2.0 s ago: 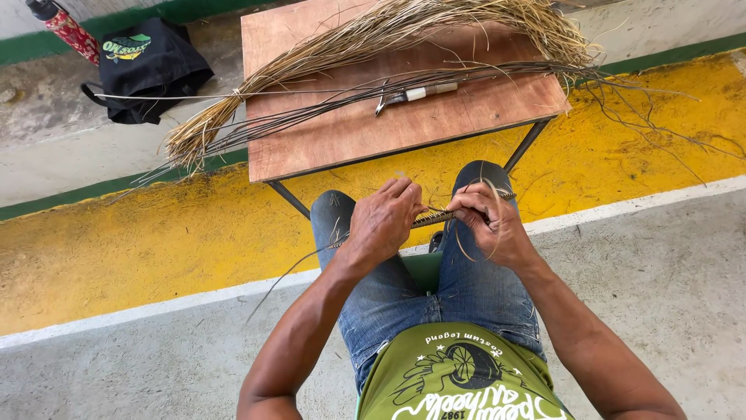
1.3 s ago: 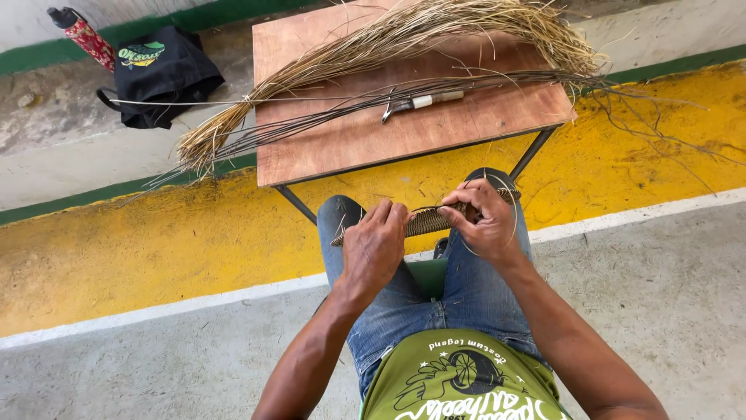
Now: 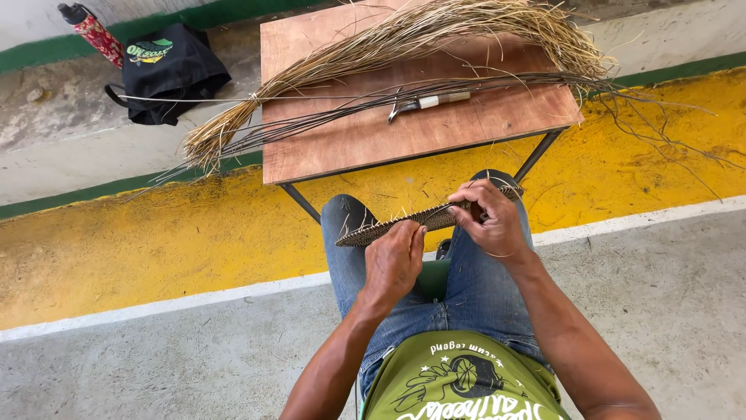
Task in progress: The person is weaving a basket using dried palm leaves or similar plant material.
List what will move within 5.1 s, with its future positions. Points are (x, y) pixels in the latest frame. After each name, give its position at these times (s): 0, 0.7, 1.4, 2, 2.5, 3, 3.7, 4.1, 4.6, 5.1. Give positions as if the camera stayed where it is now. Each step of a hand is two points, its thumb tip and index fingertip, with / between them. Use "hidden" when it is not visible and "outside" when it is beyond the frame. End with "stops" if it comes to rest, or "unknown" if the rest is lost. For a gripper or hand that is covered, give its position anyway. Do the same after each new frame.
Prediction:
oval woven basket base: (424, 219) (424, 225) (437, 218) (441, 221) (440, 219) (438, 216) (435, 216) (433, 216) (435, 214) (419, 212)
light tan weaving strand: (499, 255) (528, 221) (513, 194) (500, 154) (480, 123) (470, 118) (457, 152) (467, 157) (456, 151) (471, 173)
long dark core strand: hidden hidden (325, 315) (291, 309) (305, 302) (305, 296) (304, 298) stops
left hand: (424, 230)/(417, 233) (422, 243)/(413, 247) (448, 207)/(440, 205) (443, 197)/(443, 189) (445, 196)/(456, 179) (445, 189)/(458, 174) (443, 184)/(449, 168) (438, 187)/(450, 166) (439, 182)/(434, 180) (438, 186)/(434, 184)
right hand: (449, 211)/(454, 197) (474, 220)/(475, 200) (475, 201)/(478, 192) (459, 200)/(464, 191) (461, 163)/(463, 162) (452, 162)/(454, 162) (451, 192)/(449, 187) (445, 192)/(450, 176) (459, 185)/(460, 182) (699, 195)/(683, 217)

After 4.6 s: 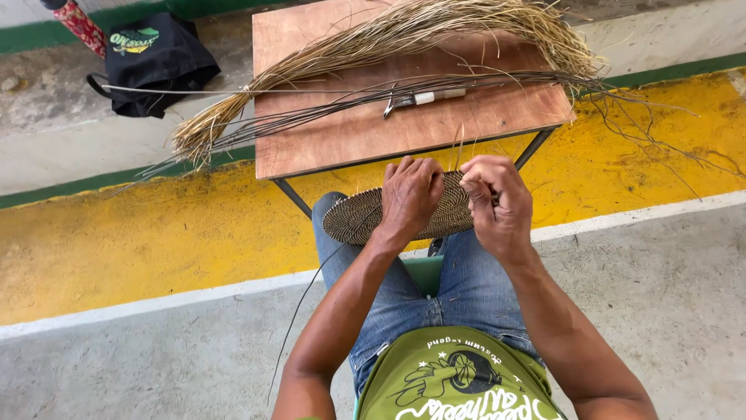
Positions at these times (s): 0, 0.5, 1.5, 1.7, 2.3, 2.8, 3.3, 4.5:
oval woven basket base: (436, 211) (420, 209) (440, 214) (441, 214) (435, 214) stops
light tan weaving strand: (460, 147) (474, 170) (496, 209) (493, 213) (504, 163) (502, 163) (478, 137) (439, 150)
long dark core strand: (303, 296) (304, 300) (311, 301) (312, 298) (315, 294) (252, 267) (286, 288) (305, 285)
left hand: (441, 179)/(436, 177) (439, 183)/(436, 181) (443, 197)/(444, 188) (444, 198)/(445, 189) (439, 202)/(438, 193) (432, 189)/(436, 180) (441, 185)/(440, 177) (436, 182)/(447, 168)
right hand: (462, 182)/(464, 178) (707, 191)/(690, 213) (461, 174)/(459, 169) (457, 180)/(455, 175) (467, 197)/(459, 186) (468, 190)/(455, 180) (455, 183)/(462, 178) (453, 180)/(453, 175)

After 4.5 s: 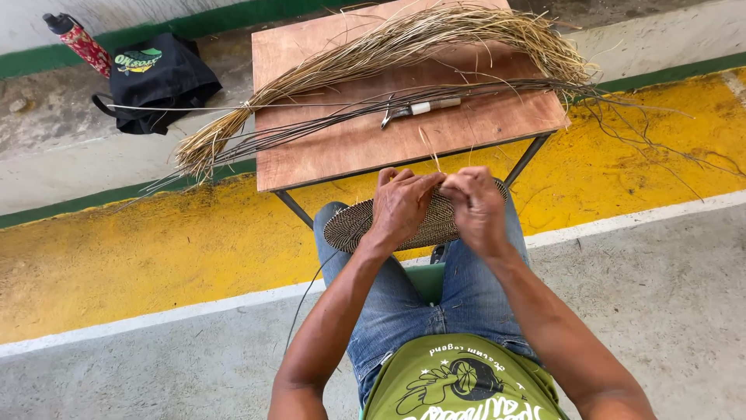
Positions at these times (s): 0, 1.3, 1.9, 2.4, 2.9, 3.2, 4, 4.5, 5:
light tan weaving strand: (435, 157) (453, 228) (469, 236) (452, 203) (462, 156) (444, 136) (435, 174) (506, 205) (463, 220)
long dark core strand: (305, 294) (304, 302) (306, 303) (321, 293) (322, 290) hidden hidden hidden (318, 298)
left hand: (433, 189)/(443, 175) (431, 198)/(430, 193) (435, 201)/(431, 196) (434, 196)/(435, 189) (431, 193)/(430, 189) (430, 201)/(441, 182) (426, 197)/(441, 177) (425, 195)/(436, 178) (429, 203)/(436, 182)
right hand: (449, 187)/(449, 182) (453, 174)/(452, 167) (447, 185)/(447, 180) (449, 175)/(447, 184) (447, 196)/(450, 185) (445, 170)/(447, 166) (467, 185)/(466, 182) (575, 205)/(584, 207) (456, 174)/(455, 167)

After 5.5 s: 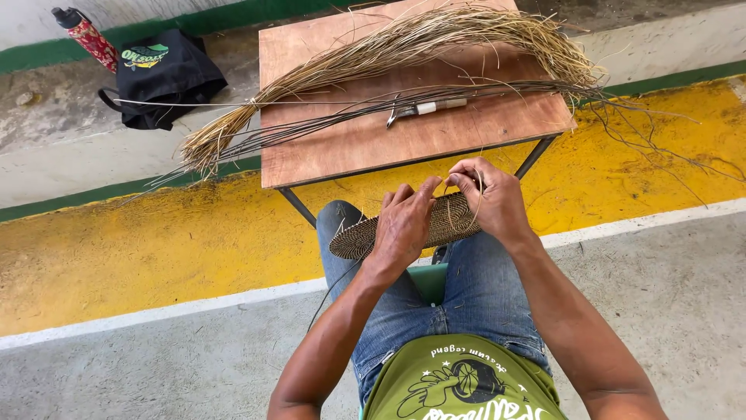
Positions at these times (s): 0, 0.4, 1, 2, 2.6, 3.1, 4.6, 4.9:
light tan weaving strand: (473, 215) (476, 215) (476, 217) (476, 211) (482, 213) (485, 189) (443, 162) (434, 171)
left hand: (433, 206)/(438, 179) (433, 207)/(438, 181) (434, 208)/(439, 184) (438, 210)/(440, 188) (441, 212)/(440, 192) (437, 216)/(442, 197) (429, 207)/(444, 185) (430, 204)/(444, 185)
right hand: (455, 176)/(454, 170) (452, 179)/(451, 173) (452, 184)/(450, 182) (449, 191)/(449, 189) (452, 192)/(450, 200) (454, 191)/(448, 200) (444, 203)/(445, 193) (466, 203)/(466, 201)

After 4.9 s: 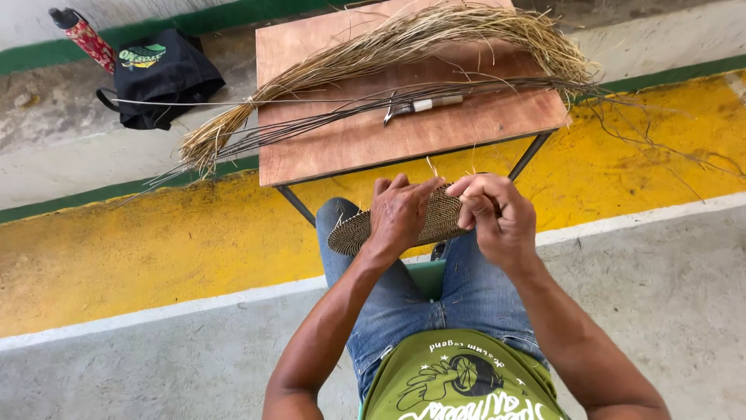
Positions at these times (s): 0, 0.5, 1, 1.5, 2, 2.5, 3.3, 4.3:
oval woven basket base: (429, 217) (428, 215) (426, 216) (417, 222) (423, 228) (416, 230) (419, 233) (416, 241)
light tan weaving strand: (432, 167) (480, 226) hidden hidden hidden (484, 247) (497, 229) (499, 230)
long dark core strand: hidden hidden (320, 297) (315, 321) (310, 346) (295, 312) (285, 223) (303, 222)
left hand: (428, 201)/(442, 182) (425, 201)/(434, 184) (421, 212)/(422, 183) (406, 239)/(404, 212) (409, 259)/(407, 237) (392, 243)/(394, 227) (408, 224)/(407, 213) (420, 226)/(399, 219)
right hand: (463, 198)/(464, 197) (559, 247)/(556, 259) (458, 192)/(454, 182) (451, 194)/(447, 180) (539, 196)/(534, 193) (444, 223)/(432, 212) (446, 227)/(433, 217) (443, 232)/(433, 223)

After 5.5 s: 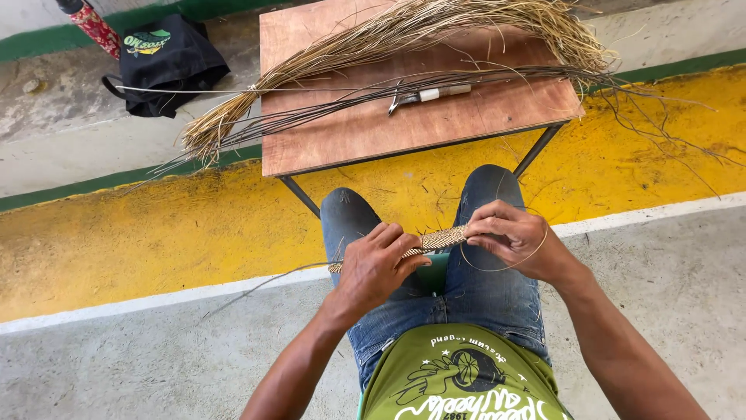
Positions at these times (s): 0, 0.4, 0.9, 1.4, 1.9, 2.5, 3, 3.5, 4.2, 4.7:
oval woven basket base: (429, 241) (429, 238) (430, 236) (427, 241) (425, 239) (435, 240) (432, 233) (433, 223) stops
light tan weaving strand: (541, 243) (529, 254) (526, 265) (525, 268) (521, 269) (530, 261) (515, 234) (483, 152) (481, 234) (477, 186)
long dark core strand: (280, 275) (295, 261) (298, 272) (284, 274) (297, 271) (289, 267) (235, 261) (249, 259) (265, 259) (277, 253)
left hand: (432, 265)/(417, 243) (434, 248)/(414, 247) (438, 249)/(416, 247) (439, 258)/(426, 255) (444, 250)/(427, 255) (434, 248)/(432, 238) (427, 235)/(430, 228) (429, 207)/(425, 205) (424, 204)/(423, 199) (425, 210)/(427, 202)
right hand: (471, 248)/(465, 232) (468, 245)/(463, 231) (461, 245)/(459, 235) (461, 248)/(461, 239) (457, 248)/(459, 238) (465, 240)/(465, 230) (463, 225)/(461, 215) (456, 201)/(455, 197) (506, 160)/(503, 153) (454, 173)/(455, 169)

